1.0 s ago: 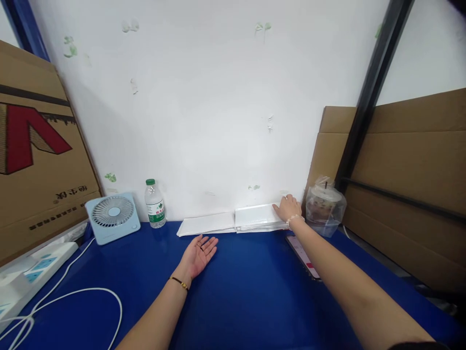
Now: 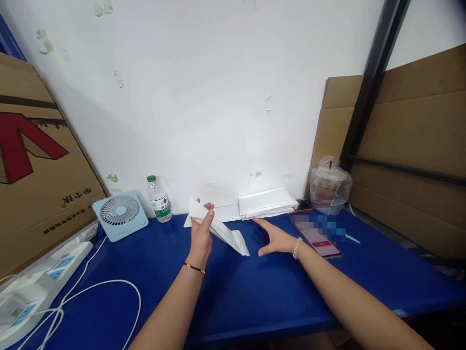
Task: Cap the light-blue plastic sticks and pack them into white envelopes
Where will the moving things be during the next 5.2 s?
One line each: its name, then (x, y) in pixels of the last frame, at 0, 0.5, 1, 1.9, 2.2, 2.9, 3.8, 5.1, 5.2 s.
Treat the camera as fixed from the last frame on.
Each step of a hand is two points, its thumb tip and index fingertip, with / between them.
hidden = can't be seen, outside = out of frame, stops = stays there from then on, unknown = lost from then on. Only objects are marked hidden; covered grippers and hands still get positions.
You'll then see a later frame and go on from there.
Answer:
white padded envelope: (221, 229) (225, 209) (197, 206) (175, 255) stops
bunch of light-blue plastic sticks: hidden (250, 239) (250, 251) (262, 252) stops
left hand: (212, 211)/(199, 202) (225, 186)/(206, 170) (211, 214)/(199, 188) (239, 245)/(238, 238) (240, 237)/(242, 239) (242, 235)/(245, 235) (243, 239)/(239, 236) (243, 238)/(243, 238) (243, 237)/(243, 238)
right hand: (261, 254)/(254, 218) (249, 258)/(243, 222) (258, 263)/(248, 234) (261, 237)/(259, 235) (262, 235)/(260, 234) (265, 239)/(262, 235) (260, 231)/(260, 231) (265, 238)/(268, 238) (264, 237)/(266, 237)

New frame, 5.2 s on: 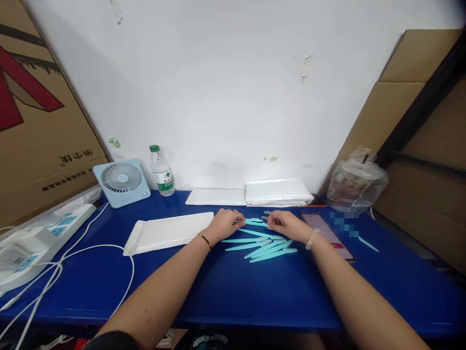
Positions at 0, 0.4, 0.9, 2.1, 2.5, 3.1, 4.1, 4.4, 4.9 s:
left hand: (246, 224)/(246, 225) (240, 221)/(240, 217) (248, 232)/(244, 233) unknown
right hand: (269, 227)/(271, 228) (277, 222)/(279, 222) (272, 235)/(276, 234) unknown

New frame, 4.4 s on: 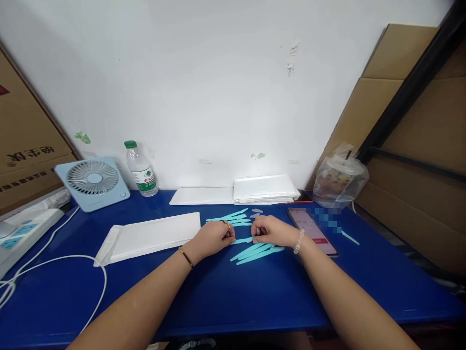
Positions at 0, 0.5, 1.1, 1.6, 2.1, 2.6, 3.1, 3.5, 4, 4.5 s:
light-blue plastic stick: hidden hidden (261, 255) (261, 255) (259, 255) (237, 232) (233, 233) (234, 233) (237, 241) (237, 241)
small clear plastic cap: hidden hidden hidden hidden hidden (266, 217) (256, 211) (252, 218) hidden hidden
left hand: (235, 240)/(232, 242) (231, 228)/(229, 224) (231, 226)/(229, 229) (245, 240)/(242, 239) (238, 233)/(236, 226) (234, 227)/(229, 235) (226, 219)/(224, 226) (229, 223)/(228, 229) (232, 233)/(232, 233) (230, 234)/(229, 235)
right hand: (254, 242)/(255, 238) (264, 228)/(266, 224) (262, 227)/(265, 227) (264, 242)/(265, 240) (278, 252)/(277, 243) (266, 220)/(266, 222) (259, 211)/(256, 212) (253, 217)/(250, 218) (262, 233)/(262, 230) (261, 231)/(257, 229)

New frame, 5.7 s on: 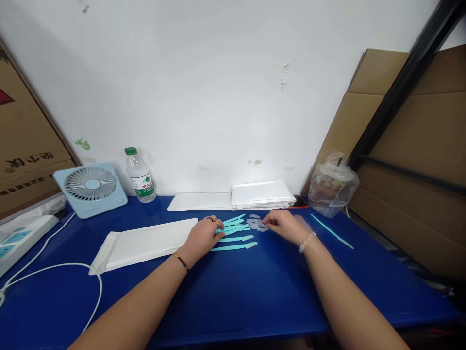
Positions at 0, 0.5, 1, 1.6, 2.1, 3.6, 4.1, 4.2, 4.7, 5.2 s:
left hand: (224, 233)/(224, 231) (222, 228)/(219, 233) (220, 225)/(220, 229) (219, 220)/(220, 225) (221, 223)/(223, 227) (219, 229)/(218, 232) (221, 229)/(221, 232) (223, 230)/(223, 232) (225, 235)/(224, 236) (223, 228)/(221, 231)
right hand: (267, 225)/(263, 225) (263, 227)/(261, 228) (257, 222)/(254, 218) (259, 218)/(256, 218) (254, 221)/(250, 221) (256, 229)/(255, 230) (251, 230)/(251, 232) (250, 231)/(249, 233) (256, 224)/(254, 222) (258, 222)/(256, 222)

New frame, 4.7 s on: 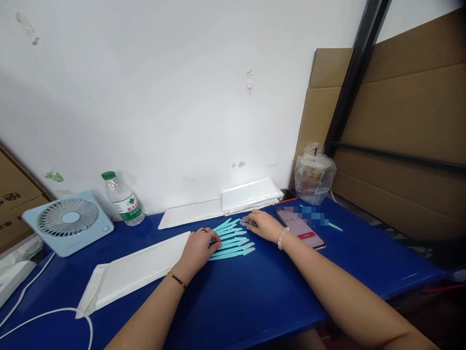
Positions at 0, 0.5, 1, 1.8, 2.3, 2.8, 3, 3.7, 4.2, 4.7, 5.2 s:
left hand: (220, 244)/(219, 244) (216, 237)/(215, 241) (215, 235)/(213, 239) (216, 235)/(214, 239) (215, 234)/(213, 238) (219, 238)/(217, 242) (213, 236)/(215, 234) (212, 238)/(212, 241) (212, 235)/(213, 239) (213, 234)/(216, 234) (211, 235)/(211, 236)
right hand: (249, 227)/(247, 224) (251, 224)/(249, 224) (251, 226)/(247, 227) (250, 225)/(243, 220) (246, 217)/(248, 219) (241, 224)/(244, 227) (256, 218)/(256, 221) (250, 225)/(250, 227) (245, 229)/(245, 229) (251, 222)/(248, 224) (247, 223)/(247, 224)

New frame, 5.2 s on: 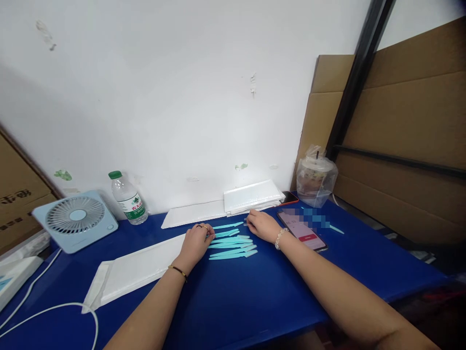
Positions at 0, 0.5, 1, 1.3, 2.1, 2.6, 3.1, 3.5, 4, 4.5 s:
small clear plastic cap: hidden hidden hidden (254, 223) (244, 225) (239, 229) (241, 233) (244, 231) stops
left hand: (213, 235)/(213, 236) (213, 233)/(213, 235) (217, 233)/(217, 236) (215, 238)/(215, 237) (216, 240)/(214, 242) (218, 239)/(215, 241) (219, 239)/(218, 240) (221, 237)/(223, 228) stops
right hand: (249, 224)/(249, 225) (246, 223)/(243, 222) (247, 222)/(244, 220) (260, 223)/(257, 222) (246, 222)/(247, 222) (241, 227)/(241, 227) (242, 229)/(240, 230) (252, 220)/(246, 219) stops

